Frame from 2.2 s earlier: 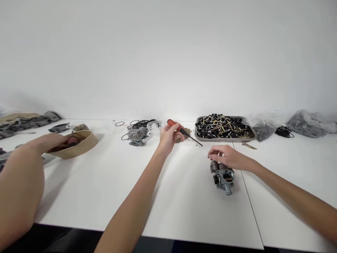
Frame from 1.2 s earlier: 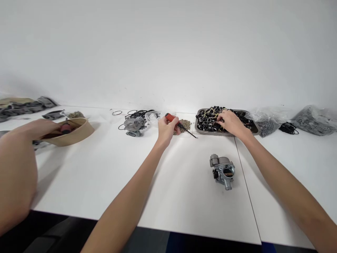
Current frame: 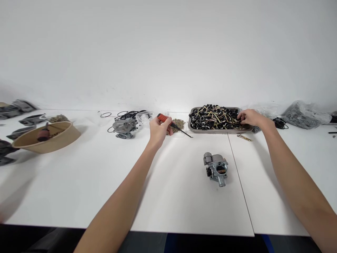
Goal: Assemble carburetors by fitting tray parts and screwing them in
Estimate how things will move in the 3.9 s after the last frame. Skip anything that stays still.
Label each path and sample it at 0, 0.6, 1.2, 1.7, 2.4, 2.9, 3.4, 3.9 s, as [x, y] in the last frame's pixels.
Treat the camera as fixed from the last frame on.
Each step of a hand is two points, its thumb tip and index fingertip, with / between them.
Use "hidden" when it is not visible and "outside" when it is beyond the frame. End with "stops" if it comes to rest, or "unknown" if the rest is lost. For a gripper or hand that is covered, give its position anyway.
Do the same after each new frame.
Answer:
red-handled screwdriver: [172, 124] [172, 125] [172, 125] [172, 125] [172, 125] [172, 125] [173, 126] [182, 126]
round brass plate: hidden [231, 114] [226, 128] [222, 161] [221, 167] stops
left hand: [172, 118]/[170, 120] [172, 118]/[170, 120] [172, 118]/[170, 120] [172, 118]/[168, 121] [171, 119]/[169, 122] [172, 119]/[168, 121] [172, 118]/[168, 121] [180, 116]/[178, 122]
right hand: [241, 125]/[237, 122] [229, 116]/[230, 118] [225, 125]/[221, 129] [221, 159]/[218, 162] [221, 168]/[214, 168] [220, 168]/[213, 165] [214, 159]/[212, 159] [206, 148]/[204, 140]

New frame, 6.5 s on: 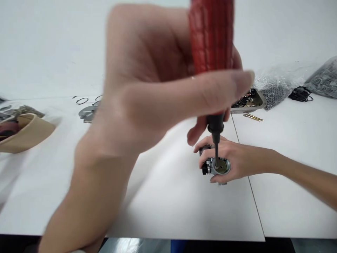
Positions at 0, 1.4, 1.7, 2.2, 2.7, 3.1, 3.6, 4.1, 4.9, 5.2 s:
red-handled screwdriver: [214, 88] [231, 107] [233, 108] [228, 108] [235, 114] [235, 116] [227, 120] [237, 122] [232, 121] [237, 124]

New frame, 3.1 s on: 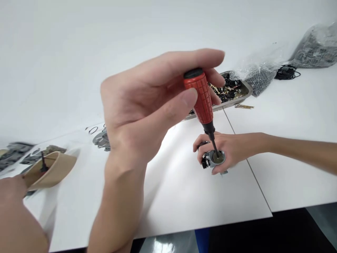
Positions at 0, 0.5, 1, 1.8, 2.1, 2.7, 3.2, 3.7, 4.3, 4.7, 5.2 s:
red-handled screwdriver: [204, 112] [199, 123] [207, 124] [201, 124] [207, 126] [213, 127] [208, 138] hidden hidden hidden [187, 135]
gray metal carburetor: [214, 157] [208, 174] [208, 174] [208, 174] [208, 174] [208, 174] [233, 162] [234, 161] [237, 159] outside hidden
round brass plate: [218, 157] [218, 157] [218, 157] [218, 157] [218, 157] [218, 157] [218, 157] [228, 164] [231, 164] hidden hidden

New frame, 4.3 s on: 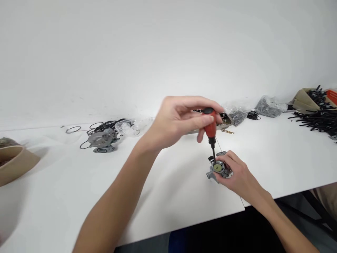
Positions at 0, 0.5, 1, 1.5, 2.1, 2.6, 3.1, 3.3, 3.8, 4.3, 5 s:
red-handled screwdriver: [211, 133] [204, 119] [190, 143] [195, 141] stops
gray metal carburetor: [221, 167] [293, 149] hidden hidden [293, 128] stops
gray metal carburetor: [103, 140] [103, 140] [103, 140] [104, 138] [192, 149] [214, 156] stops
brass shaft with black lever: hidden hidden hidden hidden hidden hidden hidden hidden [201, 135] [191, 139] [193, 139]
left hand: [214, 119]/[224, 114] [197, 110]/[194, 108] [180, 148]/[180, 145] [116, 137]/[117, 133] [191, 145]/[183, 142] [208, 158]/[206, 149] [192, 135]/[192, 140] [190, 134]/[190, 140] [199, 138]/[195, 134] [191, 132]/[185, 134] [191, 132]/[185, 132]
right hand: [219, 171]/[216, 162] [298, 145]/[294, 143] unknown

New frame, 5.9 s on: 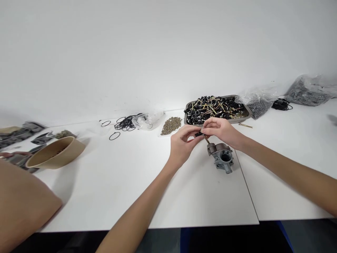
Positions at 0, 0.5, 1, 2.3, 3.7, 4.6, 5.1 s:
red-handled screwdriver: [201, 138] [201, 138] hidden hidden hidden [175, 127] [156, 124]
gray metal carburetor: [222, 157] [217, 155] [212, 148] [213, 148] [213, 149] [216, 153] [216, 153]
brass shaft with black lever: [203, 136] [199, 138] [199, 139] [200, 139] [203, 143] [206, 155] [206, 155]
left hand: [204, 135]/[202, 129] [199, 131]/[196, 133] [200, 137]/[196, 137] [197, 133]/[187, 142] [205, 146]/[203, 146] [174, 119]/[172, 123] [151, 116]/[150, 121]
right hand: [200, 130]/[203, 128] [203, 144]/[205, 146] [205, 134]/[205, 137] [204, 133]/[206, 137] [204, 135]/[205, 139] [246, 113]/[239, 114] unknown

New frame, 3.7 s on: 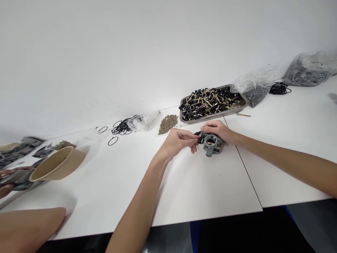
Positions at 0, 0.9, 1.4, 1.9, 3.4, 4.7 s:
red-handled screwdriver: hidden [171, 124] [151, 123] [150, 123] [159, 123] [163, 123]
brass shaft with black lever: [200, 138] [205, 149] stops
left hand: [202, 141]/[200, 140] [167, 116]/[166, 120] [143, 115]/[143, 120] [142, 116]/[141, 120] [146, 117]/[150, 119] [148, 117]/[152, 117]
right hand: [201, 129]/[202, 133] [243, 102]/[236, 103] unknown

